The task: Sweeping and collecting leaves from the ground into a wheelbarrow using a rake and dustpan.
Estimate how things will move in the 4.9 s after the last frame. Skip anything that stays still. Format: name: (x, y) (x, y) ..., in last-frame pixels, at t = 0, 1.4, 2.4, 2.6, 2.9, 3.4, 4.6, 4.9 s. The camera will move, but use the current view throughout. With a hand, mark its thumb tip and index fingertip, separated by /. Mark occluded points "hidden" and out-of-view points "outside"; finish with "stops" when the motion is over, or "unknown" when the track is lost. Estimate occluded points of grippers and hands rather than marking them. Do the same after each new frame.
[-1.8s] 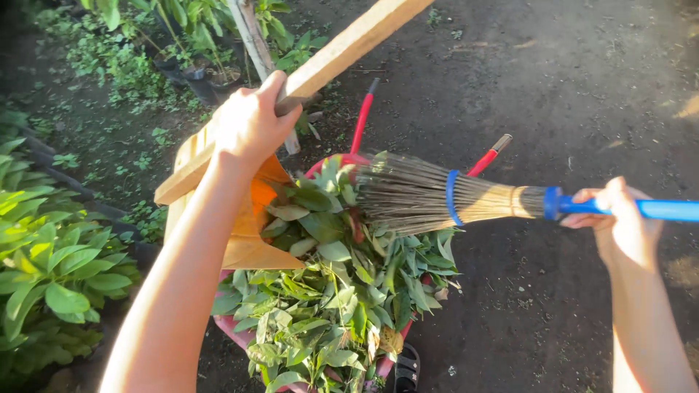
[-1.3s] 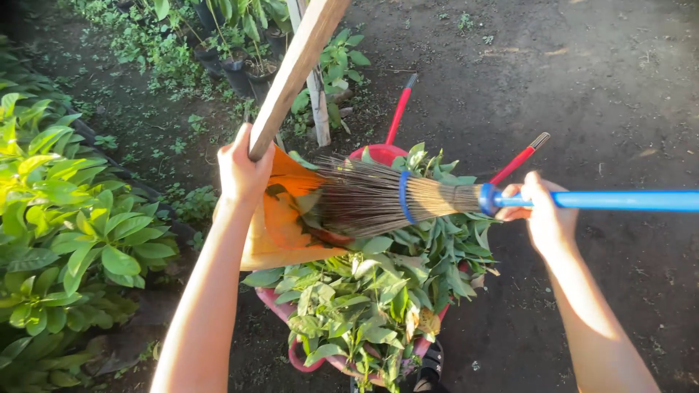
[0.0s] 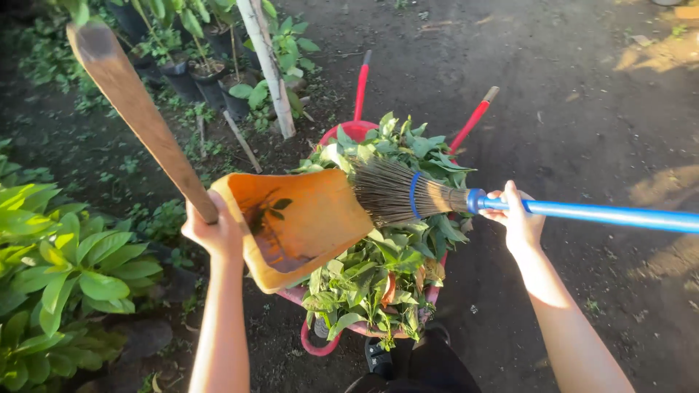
yellow dustpan with wooden handle: (291, 224) outside outside outside outside outside outside outside
stick broom with blue handle: (476, 201) outside outside outside outside outside outside outside
left hand: (211, 191)/(211, 195) outside outside outside outside outside outside outside
right hand: (512, 184)/(502, 195) outside outside outside outside outside outside outside

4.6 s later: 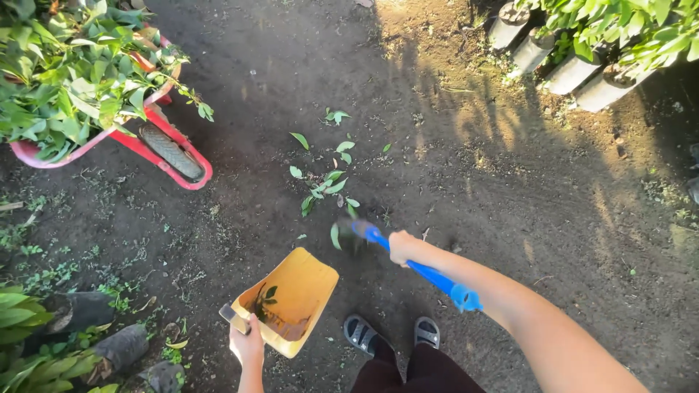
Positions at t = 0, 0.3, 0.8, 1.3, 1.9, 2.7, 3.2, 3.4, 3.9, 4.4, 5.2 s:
yellow dustpan with wooden handle: (286, 301) (292, 294) (310, 255) (325, 223) (326, 216) (317, 242) (320, 249) (314, 252) (294, 275) (273, 292) (273, 252)
stick broom with blue handle: (375, 236) (369, 184) (444, 139) (374, 139) (350, 66) (291, 96) (290, 135) (254, 148) (295, 191) (300, 203) (284, 152)
right hand: (403, 263)/(400, 256) (413, 229)/(406, 220) (463, 181)/(466, 179) (434, 158)/(421, 156) (380, 95)/(380, 92) (340, 115)/(336, 112) (364, 133)/(346, 128) (331, 149)/(311, 145) (338, 178)/(358, 184) (381, 199)/(358, 196) (349, 178)/(331, 166)

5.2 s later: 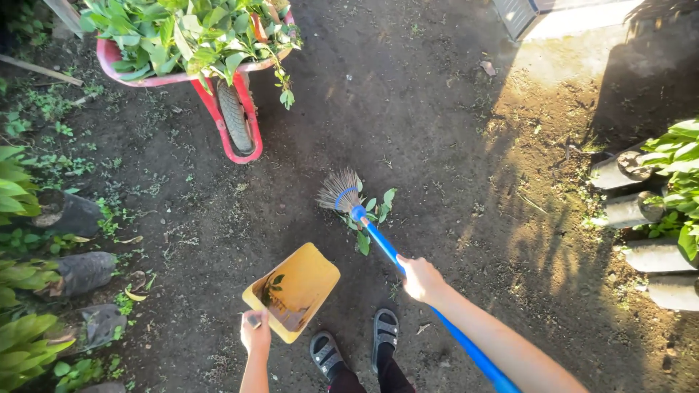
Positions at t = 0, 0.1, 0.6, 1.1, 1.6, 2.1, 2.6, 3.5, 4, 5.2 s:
yellow dustpan with wooden handle: (292, 291) (295, 288) (312, 283) (315, 273) (318, 266) (320, 273) (320, 277) (312, 284) (301, 281) (282, 299)
stick broom with blue handle: (359, 214) (357, 218) (391, 210) (396, 229) (413, 226) (391, 255) (372, 207) (373, 251) (411, 268) (402, 331)
left hand: (267, 307)/(260, 313) (269, 300)/(262, 305) (274, 301)/(264, 299) (285, 273)/(276, 275) (290, 270)/(273, 262) (294, 268)/(287, 262) (294, 290)/(288, 283) (281, 300)/(275, 289) (278, 292)/(267, 287) (256, 313)/(241, 312)
right hand: (409, 280)/(397, 254) (398, 281)/(391, 254) (437, 278)/(433, 255) (448, 295)/(438, 274) (440, 281)/(440, 272) (474, 296)/(450, 275) (414, 250)/(405, 237) (422, 308)/(414, 291) (452, 359)/(445, 330) outside

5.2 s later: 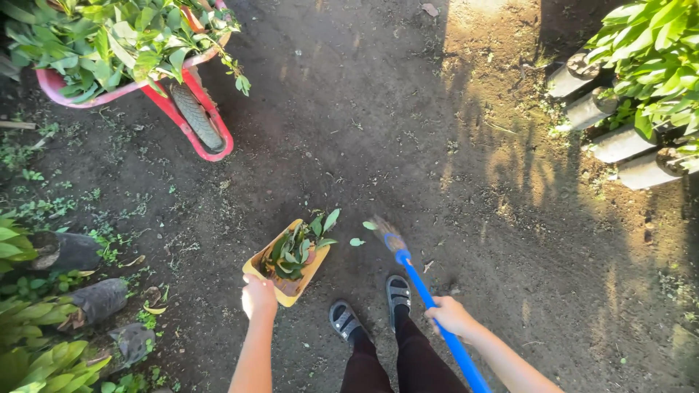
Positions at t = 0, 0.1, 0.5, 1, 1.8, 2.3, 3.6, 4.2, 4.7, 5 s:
yellow dustpan with wooden handle: (287, 262) (283, 261) (279, 262) (291, 261) (295, 264) (299, 281) (273, 305) (260, 308) (241, 266) (184, 158)
stick broom with blue handle: (403, 258) (382, 261) (343, 251) (348, 210) (361, 196) (346, 249) (292, 307) (270, 291) (244, 201) (188, 52)
left hand: (267, 280)/(253, 283) (270, 282)/(256, 282) (267, 284)/(255, 284) (273, 296)/(261, 300) (270, 303)/(256, 308) (281, 308)/(269, 320) (258, 332)/(242, 342) (244, 321)/(237, 326) (159, 214)/(150, 220) (25, 63)/(7, 71)
right hand: (427, 312)/(428, 313) (406, 312)/(407, 315) (424, 314)/(403, 294) (385, 252)/(386, 253) (430, 239)/(416, 224) (410, 263)/(402, 259) (362, 308)/(345, 301) (289, 282)/(296, 283) (253, 124)/(261, 136) outside

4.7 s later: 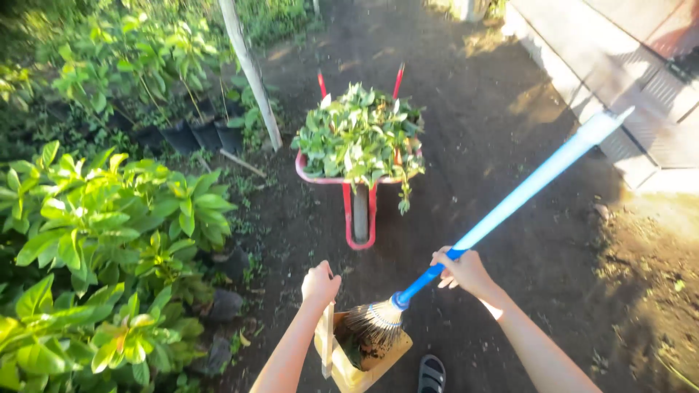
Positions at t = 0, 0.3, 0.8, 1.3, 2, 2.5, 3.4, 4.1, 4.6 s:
yellow dustpan with wooden handle: (364, 347) (378, 252) (361, 123) (349, 112) (347, 131) (339, 75) (342, 37) (333, 46) (320, 44)
stick broom with blue handle: (401, 300) (424, 201) (401, 92) (383, 78) (382, 74) (411, 48) (411, 33) (400, 42) (426, 49)
left hand: (337, 277)/(329, 277) (342, 175)/(332, 175) (331, 68)/(321, 69) (311, 107)/(297, 90) (320, 122)/(304, 113) (360, 33)/(352, 12) (346, 3)/outside (337, 22)/outside (308, 14)/outside
right hand: (436, 254)/(436, 264) (481, 150)/(477, 157) (456, 60)/(452, 70) (403, 58)/(404, 54) (382, 67)/(386, 69) (413, 38)/(417, 42) (417, 20)/(421, 24) (405, 29)/(410, 35) (429, 36)/(437, 42)

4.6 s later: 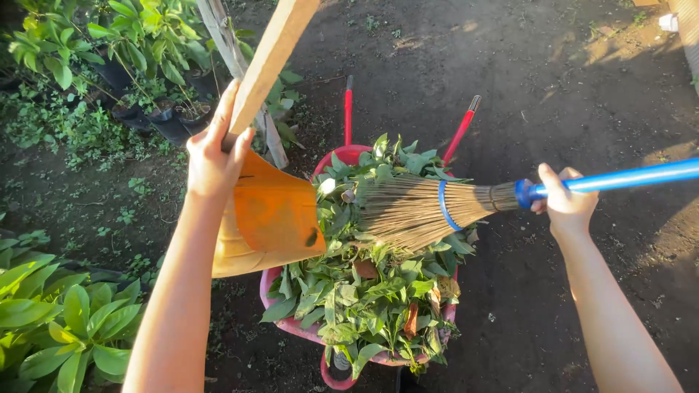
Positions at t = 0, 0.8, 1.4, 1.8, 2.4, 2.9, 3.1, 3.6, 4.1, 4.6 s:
yellow dustpan with wooden handle: (262, 218) (196, 341) outside outside outside outside (272, 372) (266, 360) (257, 373) (257, 373)
stick broom with blue handle: (524, 194) (519, 370) outside outside outside outside outside outside outside outside
left hand: (251, 128)/(229, 88) (77, 292)/(26, 299) outside outside outside (255, 377)/(264, 365) (270, 346)/(273, 345) (281, 325)/(282, 315) outside outside
right hand: (543, 167)/(557, 191) (551, 343)/(570, 380) outside outside outside outside outside outside outside outside

